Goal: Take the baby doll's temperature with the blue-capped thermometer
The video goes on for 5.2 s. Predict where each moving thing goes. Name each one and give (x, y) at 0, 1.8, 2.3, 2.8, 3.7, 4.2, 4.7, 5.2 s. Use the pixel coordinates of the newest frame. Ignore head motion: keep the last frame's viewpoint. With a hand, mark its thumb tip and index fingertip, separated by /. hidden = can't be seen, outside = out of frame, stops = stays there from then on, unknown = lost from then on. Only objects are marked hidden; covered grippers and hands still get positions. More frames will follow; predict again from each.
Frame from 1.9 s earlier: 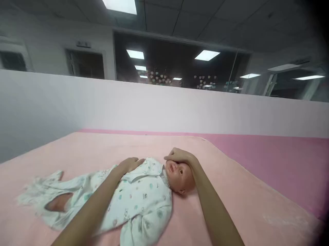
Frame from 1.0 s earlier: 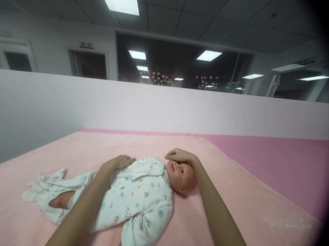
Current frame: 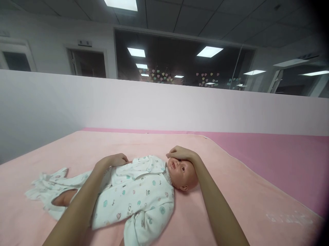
blue-capped thermometer: hidden hidden hidden hidden hidden hidden (168, 158) (161, 135)
left hand: (129, 164)/(128, 165) (127, 168)/(125, 168) (127, 170)/(126, 167) (127, 168)/(126, 167) (152, 154)/(157, 158) (145, 158)/(159, 157) (154, 163)/(157, 165) (149, 134)/(152, 133)
right hand: (168, 156)/(174, 160) (168, 157)/(178, 159) (168, 156)/(165, 153) (167, 157)/(168, 161) (165, 159)/(160, 163) (157, 166)/(154, 168) (181, 151)/(175, 154) (178, 135)/(170, 131)

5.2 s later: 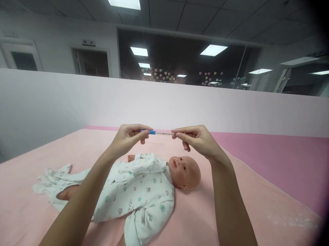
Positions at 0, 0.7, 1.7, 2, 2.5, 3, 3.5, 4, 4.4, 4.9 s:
blue-capped thermometer: (161, 133) (161, 139) (211, 205) (210, 205) (209, 206) stops
left hand: (150, 133)/(153, 132) (146, 137)/(152, 136) (163, 169)/(165, 172) (161, 166)/(164, 170) (160, 163)/(164, 164) (157, 163)/(162, 162) (157, 164)/(161, 164) (159, 168)/(164, 170) stops
right hand: (179, 134)/(171, 130) (181, 141)/(172, 138) (219, 216)/(216, 212) (219, 215)/(217, 211) (187, 183)/(183, 177) (161, 176)/(156, 169) (161, 178)/(156, 177) (163, 172)/(156, 171) (164, 172)/(157, 167) (161, 173)/(156, 169)

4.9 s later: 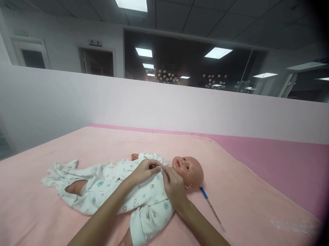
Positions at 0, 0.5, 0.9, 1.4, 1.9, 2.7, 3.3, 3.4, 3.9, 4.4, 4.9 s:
left hand: (161, 168)/(166, 168) (159, 171)/(163, 170) (160, 170)/(160, 172) (163, 175)/(163, 171) (163, 170)/(162, 169) (149, 171)/(151, 161) (150, 172)/(152, 158) (150, 171)/(153, 158) (149, 170)/(151, 160) (149, 177)/(153, 162) (147, 177)/(152, 161)
right hand: (165, 172)/(160, 168) (166, 173)/(159, 171) (167, 173)/(162, 169) (168, 172)/(164, 169) (167, 171)/(164, 169) (153, 176)/(150, 174) (153, 176)/(151, 176) (153, 175)/(151, 176) (153, 175)/(150, 174) (157, 172)/(152, 171) (156, 172)/(153, 173)

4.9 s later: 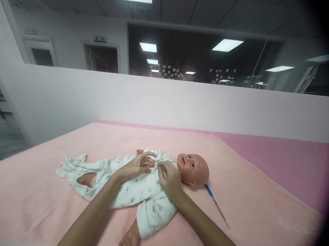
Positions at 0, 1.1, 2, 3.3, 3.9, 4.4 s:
left hand: (152, 171)/(157, 156) (145, 167)/(147, 168) (143, 175)/(146, 169) (142, 168)/(146, 167) (140, 176)/(147, 166) (140, 176)/(147, 165)
right hand: (161, 167)/(158, 168) (159, 171)/(155, 169) (144, 183)/(144, 180) (143, 172)/(145, 172) (145, 173)/(145, 174) (146, 172)/(147, 174)

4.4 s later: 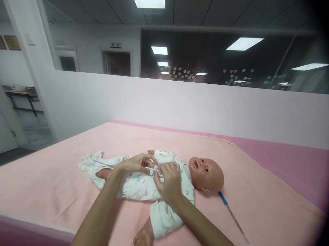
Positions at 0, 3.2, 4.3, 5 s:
blue-capped thermometer: (233, 216) (232, 132) hidden (225, 214)
left hand: (152, 174)/(158, 164) (165, 163)/(162, 168) (181, 167)/(179, 169) (179, 164)/(181, 167)
right hand: (158, 171)/(158, 173) (242, 140)/(238, 140) unknown

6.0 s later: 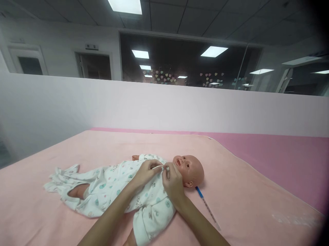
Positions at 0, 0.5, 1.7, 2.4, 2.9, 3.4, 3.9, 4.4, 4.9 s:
left hand: (162, 167)/(165, 168) (161, 167)/(166, 166) (151, 180)/(155, 170) (152, 176)/(152, 170) (152, 174)/(150, 169) (153, 174)/(147, 167) stops
right hand: (167, 169)/(163, 171) (166, 170)/(163, 168) (167, 171)/(164, 168) (166, 172)/(162, 171) (165, 173)/(160, 172) (162, 177)/(156, 175) (159, 178)/(151, 175) (157, 176)/(153, 176) (157, 176)/(153, 177)

